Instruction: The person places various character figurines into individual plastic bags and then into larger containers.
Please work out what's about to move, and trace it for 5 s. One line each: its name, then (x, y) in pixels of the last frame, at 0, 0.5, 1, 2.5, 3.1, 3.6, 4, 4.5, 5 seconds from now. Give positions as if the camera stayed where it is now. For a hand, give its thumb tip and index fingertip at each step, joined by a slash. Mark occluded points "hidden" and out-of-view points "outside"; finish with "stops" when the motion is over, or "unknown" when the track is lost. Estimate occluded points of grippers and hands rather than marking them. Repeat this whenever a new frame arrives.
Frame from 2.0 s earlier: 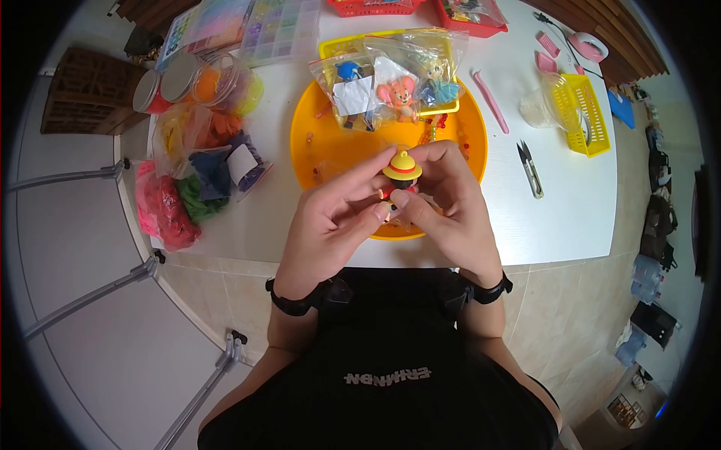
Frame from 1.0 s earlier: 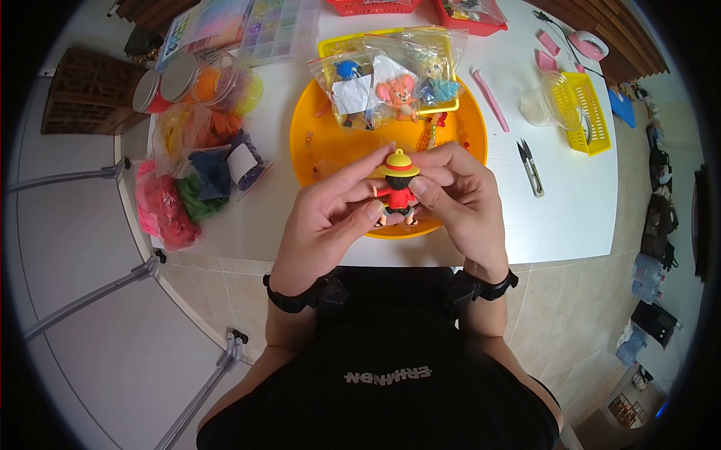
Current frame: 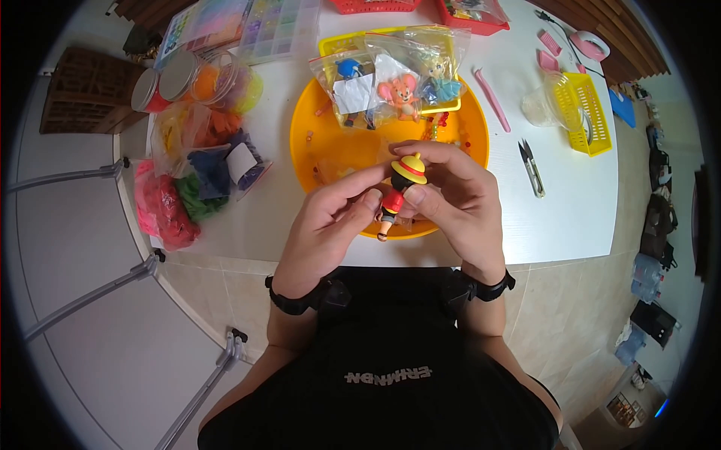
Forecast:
straw-hat boy figurine in red shirt: (398, 193) (400, 193) (395, 195) (459, 142) (467, 150) (433, 179) (418, 187) (405, 205) (400, 206)
clear zip bag: hidden hidden hidden (405, 183) (405, 193) (405, 205) (407, 207) (399, 212) (397, 212)
left hand: (377, 196)/(392, 167) (394, 213)/(404, 192) (392, 217)/(409, 198) (399, 185)/(395, 143) (384, 195)/(381, 170) (384, 195)/(388, 172) (385, 187)/(388, 179) (374, 187)/(383, 173) (376, 189)/(385, 174)
right hand: (406, 194)/(404, 150) (409, 186)/(413, 166) (422, 169)/(403, 162) (486, 143)/(481, 118) (496, 152)/(488, 121) (454, 184)/(447, 141) (437, 194)/(430, 158) (418, 223)/(416, 189) (413, 217)/(413, 187)

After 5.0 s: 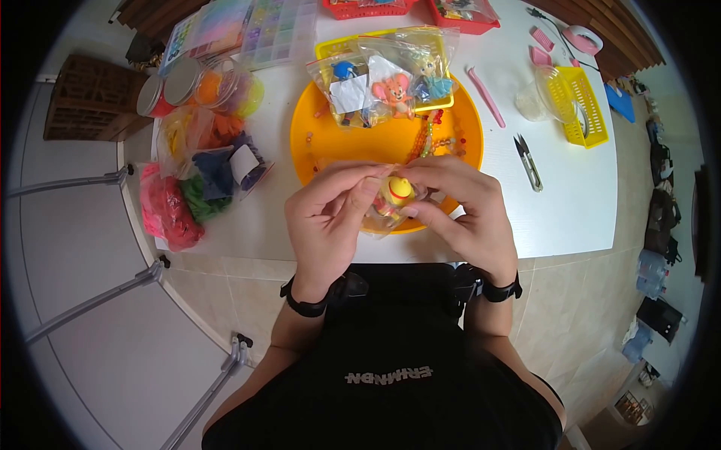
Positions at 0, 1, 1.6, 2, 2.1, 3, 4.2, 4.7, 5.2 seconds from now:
straw-hat boy figurine in red shirt: (394, 197) (399, 205) (402, 210) (404, 213) (400, 210) (391, 211) (392, 226) stops
left hand: (371, 181)/(380, 167) (350, 175)/(356, 174) (351, 179)/(353, 172) (375, 191)/(375, 173) (373, 186)/(373, 172) (357, 185)/(359, 180) (373, 190)/(371, 180) (375, 190)/(369, 191) (376, 192)/(370, 190)
right hand: (408, 207)/(407, 178) (437, 175)/(437, 164) (424, 180)/(421, 178) (425, 183)/(424, 181) (421, 182)/(419, 176) (409, 190)/(409, 180) (400, 196)/(400, 186) (402, 192)/(402, 188) (394, 195)/(395, 186)

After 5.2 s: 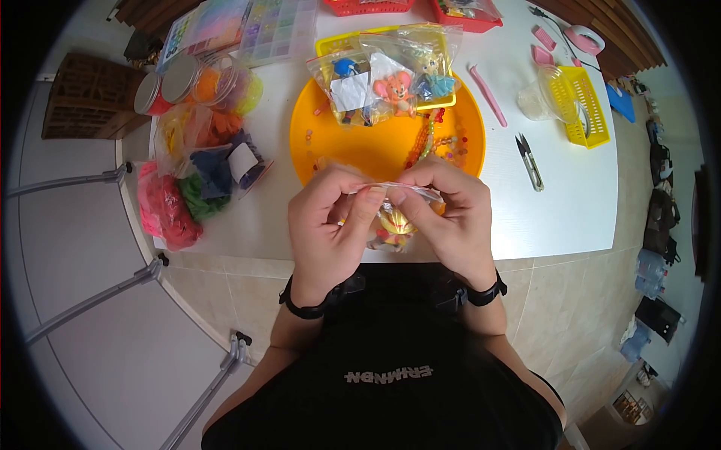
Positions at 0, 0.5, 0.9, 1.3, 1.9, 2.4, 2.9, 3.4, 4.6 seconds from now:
straw-hat boy figurine in red shirt: (393, 225) (386, 221) (397, 211) (397, 205) (416, 124) (382, 70) (384, 75) (387, 67) (387, 67)
clear zip bag: (391, 215) (385, 209) (389, 202) (389, 195) (405, 109) (382, 66) (382, 69) (386, 62) (386, 62)
Hello Kitty figurine: hidden hidden hidden hidden (371, 199) (371, 199) (371, 199) hidden (405, 188)
clear zip bag with white label: hidden hidden hidden hidden (356, 196) (356, 196) (356, 196) (351, 188) (405, 187)
left hand: (377, 193)/(371, 190) (366, 187)/(363, 181) (364, 181)/(363, 172) (363, 174)/(362, 173) (329, 144)/(343, 132) (355, 166)/(348, 128) (357, 169)/(354, 133) (311, 156)/(318, 146) (368, 201)/(372, 190)
right hand: (395, 196)/(397, 186) (396, 191)/(400, 185) (419, 176)/(417, 178) (397, 206)/(408, 165) (414, 127)/(422, 110) (382, 52)/(398, 31) (383, 55)/(407, 29) (387, 192)/(390, 174) (428, 158)/(422, 155)

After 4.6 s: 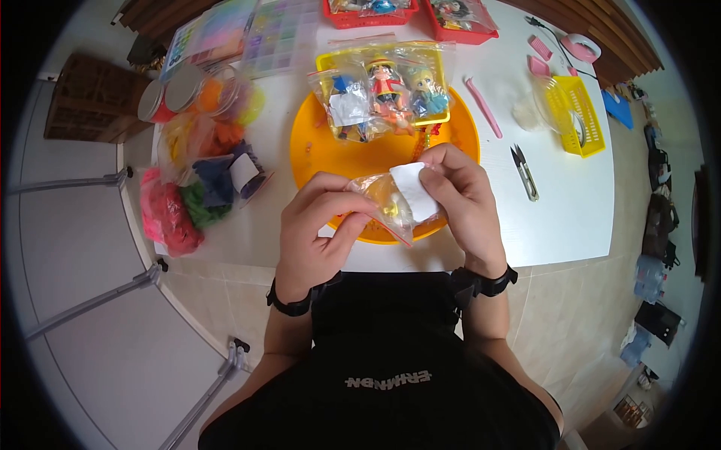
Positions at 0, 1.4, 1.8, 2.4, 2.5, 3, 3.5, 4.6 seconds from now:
Hello Kitty figurine: (400, 200) hidden hidden hidden hidden (395, 204) (398, 208) (369, 194)
clear zip bag with white label: (399, 200) (386, 217) (378, 207) (375, 190) (374, 187) (392, 196) (403, 199) (384, 191)
left hand: (364, 213)/(368, 202) (364, 216)/(375, 211) (366, 216)/(375, 208) (360, 208)/(371, 201) (359, 208)/(369, 202) (366, 217)/(373, 210) (391, 232)/(387, 193) (367, 210)/(349, 170)
right hand: (422, 172)/(417, 168) (392, 214)/(388, 208) (390, 208)/(389, 205) (391, 204)/(393, 194) (389, 203)/(391, 194) (411, 188)/(413, 172) (436, 201)/(418, 195) (404, 200)/(401, 177)

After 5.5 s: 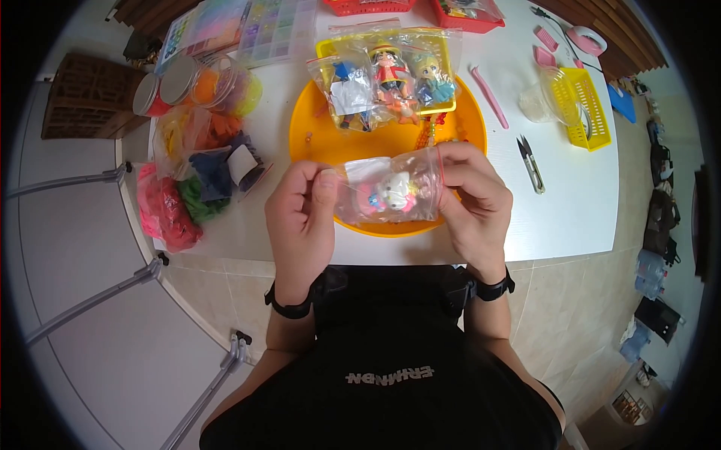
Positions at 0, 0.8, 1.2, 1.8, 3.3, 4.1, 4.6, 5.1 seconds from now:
Hello Kitty figurine: (389, 195) (429, 188) (408, 213) (392, 204) (399, 210) stops
clear zip bag with white label: (386, 189) (358, 153) stops
left hand: (327, 173)/(334, 179) (327, 177)/(301, 139) (403, 237)/(401, 176) (395, 229)/(373, 176) (402, 239)/(389, 176) (398, 242)/(382, 189) (403, 246)/(388, 184) (400, 245)/(386, 181)
right hand: (426, 189)/(423, 176) (458, 169)/(447, 163) (424, 183)/(413, 179) (406, 238)/(409, 171) (411, 238)/(411, 183) (410, 240)/(408, 186) (412, 241)/(412, 187) (409, 242)/(409, 181)

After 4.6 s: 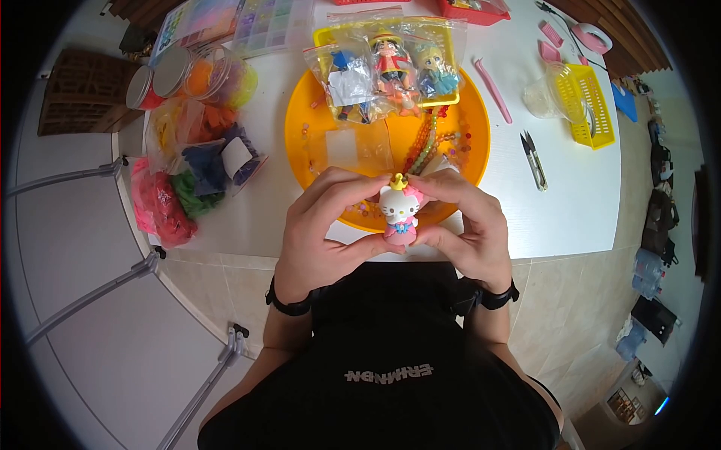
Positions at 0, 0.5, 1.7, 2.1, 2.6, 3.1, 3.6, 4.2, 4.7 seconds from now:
Hello Kitty figurine: (400, 211) (398, 209) (401, 210) (400, 205) (396, 209) (396, 206) (404, 203) (401, 197) (405, 197)
left hand: (403, 244)/(389, 179) (400, 243)/(385, 177) (400, 240)/(385, 180) (401, 234)/(387, 172) (398, 235)/(382, 177) (400, 239)/(384, 176) (400, 236)/(386, 168) (410, 229)/(396, 165) (401, 221)/(396, 162)
right hand: (413, 239)/(413, 184) (409, 240)/(411, 177) (412, 238)/(414, 182) (409, 237)/(411, 175) (410, 242)/(406, 177) (408, 236)/(408, 172) (412, 237)/(418, 170) (426, 207)/(414, 162) (416, 201)/(403, 163)

